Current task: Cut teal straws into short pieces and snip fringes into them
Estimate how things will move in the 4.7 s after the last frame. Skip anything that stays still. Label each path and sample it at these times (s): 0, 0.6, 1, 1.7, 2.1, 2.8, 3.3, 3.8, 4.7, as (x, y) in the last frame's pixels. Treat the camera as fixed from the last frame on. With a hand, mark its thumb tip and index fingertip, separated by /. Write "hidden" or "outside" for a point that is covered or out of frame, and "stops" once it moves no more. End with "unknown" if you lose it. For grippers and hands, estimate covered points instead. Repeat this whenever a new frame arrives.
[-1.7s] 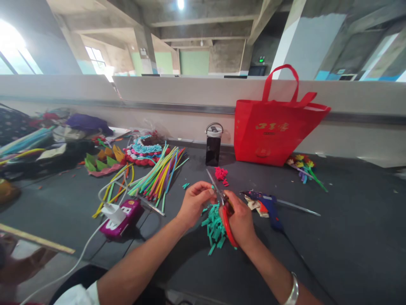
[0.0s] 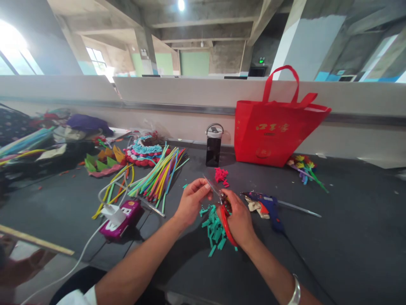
red-handled scissors: (223, 208) (223, 209) (223, 209) (223, 209) (223, 209) (228, 207) (230, 205) (236, 202) (235, 202)
short teal straw piece: (210, 186) (210, 186) (210, 185) (209, 186) (210, 186) (210, 184) (213, 185) (223, 200) (212, 185)
left hand: (212, 187)/(212, 188) (213, 189)/(213, 191) (214, 189)/(213, 192) (213, 189)/(213, 192) (213, 189)/(213, 192) (211, 188)/(210, 188) (214, 189)/(209, 184) (227, 204)/(221, 196) (213, 190)/(212, 193)
right hand: (223, 207)/(220, 192) (225, 208)/(219, 193) (225, 208)/(219, 194) (225, 208)/(219, 195) (224, 208)/(218, 196) (224, 204)/(221, 195) (223, 201)/(224, 192) (228, 199)/(230, 188) (229, 198)/(231, 189)

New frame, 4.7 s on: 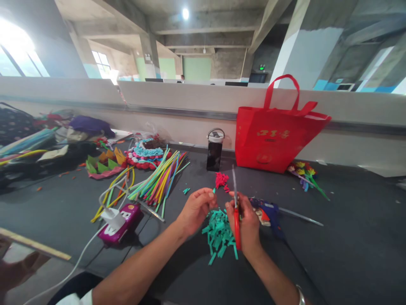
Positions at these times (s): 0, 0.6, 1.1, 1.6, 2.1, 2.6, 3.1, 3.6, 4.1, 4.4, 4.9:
red-handled scissors: (237, 208) (222, 218) (222, 217) (222, 217) (222, 217) (223, 218) (227, 214) (235, 208) stops
short teal straw piece: (214, 191) (212, 192) (212, 191) (213, 192) (213, 193) (213, 192) (204, 182) (198, 188) (194, 193) stops
left hand: (215, 196)/(214, 199) (213, 195)/(213, 196) (215, 196)/(214, 196) (215, 196)/(214, 197) (215, 197)/(214, 198) (216, 198)/(214, 199) (205, 187)/(205, 189) (198, 194)/(200, 195) (187, 185)/(190, 185) (199, 210)/(201, 212) (209, 213)/(210, 214)
right hand: (230, 204)/(232, 195) (224, 214)/(221, 200) (224, 214)/(220, 201) (224, 214)/(220, 202) (223, 215)/(219, 202) (224, 215)/(220, 202) (226, 211)/(224, 199) (232, 205)/(232, 196) (231, 205)/(230, 196) stops

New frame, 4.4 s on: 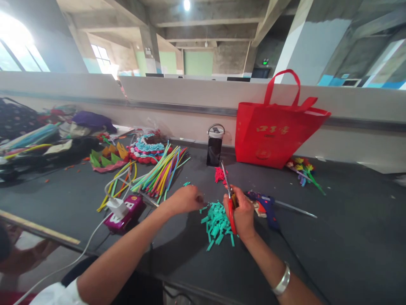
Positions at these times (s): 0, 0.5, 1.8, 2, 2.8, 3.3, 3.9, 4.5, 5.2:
red-handled scissors: (230, 200) (230, 200) (231, 198) (224, 203) (221, 204) stops
short teal straw piece: hidden (209, 200) (219, 192) (211, 181) stops
left hand: (198, 202)/(200, 203) (208, 204)/(208, 205) (220, 197)/(218, 196) (213, 186)/(211, 185) stops
right hand: (228, 197)/(228, 188) (225, 196)/(226, 188) (223, 195)/(227, 186) (219, 198)/(221, 187) (221, 202)/(218, 191) (220, 200)/(218, 194) (221, 201)/(219, 192) (222, 204)/(219, 191) (219, 201)/(218, 193)

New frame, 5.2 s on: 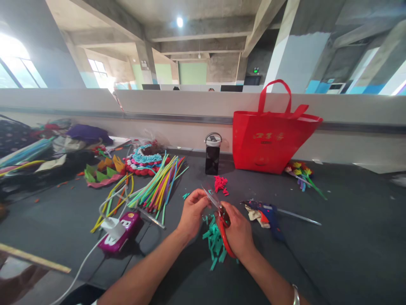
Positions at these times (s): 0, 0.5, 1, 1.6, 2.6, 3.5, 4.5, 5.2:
red-handled scissors: (221, 219) (222, 219) (225, 216) (237, 211) (238, 211) (221, 221) (222, 220) (228, 217)
short teal straw piece: (209, 192) (211, 192) (209, 193) (222, 210) (223, 209) (212, 194) (214, 196) (213, 198)
left hand: (212, 199)/(209, 199) (213, 200)/(210, 200) (210, 198)/(209, 198) (223, 214)/(223, 213) (222, 212)/(221, 213) (215, 201)/(213, 203) stops
right hand: (221, 214)/(219, 205) (223, 215)/(219, 205) (221, 212)/(221, 204) (228, 209)/(231, 197) (227, 208)/(230, 198) (219, 217)/(218, 206) (222, 220)/(217, 209) (224, 214)/(222, 204)

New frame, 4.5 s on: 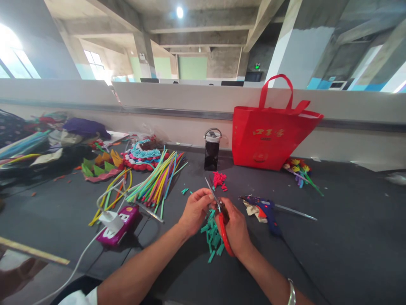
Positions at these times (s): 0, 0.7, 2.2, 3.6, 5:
red-handled scissors: (220, 214) (226, 212) (233, 207) (219, 215) (234, 207)
short teal straw piece: (213, 191) (211, 193) (219, 199) (209, 190) (216, 197)
right hand: (220, 215)/(215, 204) (222, 209)/(221, 198) (224, 203)/(227, 193) (221, 214)/(216, 201) (225, 205)/(227, 193)

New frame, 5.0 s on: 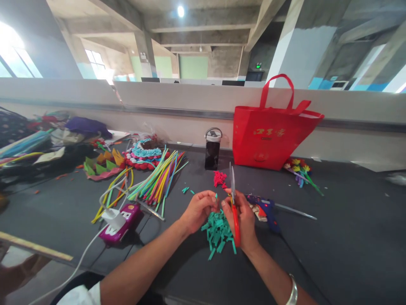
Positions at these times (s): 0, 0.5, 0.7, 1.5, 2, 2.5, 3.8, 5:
red-handled scissors: (234, 206) (237, 204) (239, 202) (225, 207) (219, 213) (219, 213) (223, 211) (229, 204)
short teal straw piece: (216, 196) (222, 207) (223, 206) (209, 187) (207, 186) (208, 186) (206, 186) hidden
left hand: (217, 201)/(216, 202) (221, 210)/(221, 209) (221, 207)/(222, 208) (210, 192)/(209, 194) (209, 190)/(209, 193) (210, 190)/(210, 194) (207, 190)/(204, 196) (199, 188)/(199, 188)
right hand: (226, 203)/(228, 192) (226, 202)/(229, 191) (227, 201)/(230, 191) (224, 204)/(224, 188) (220, 211)/(217, 195) (220, 211)/(218, 196) (220, 208)/(220, 197) (226, 201)/(228, 192)

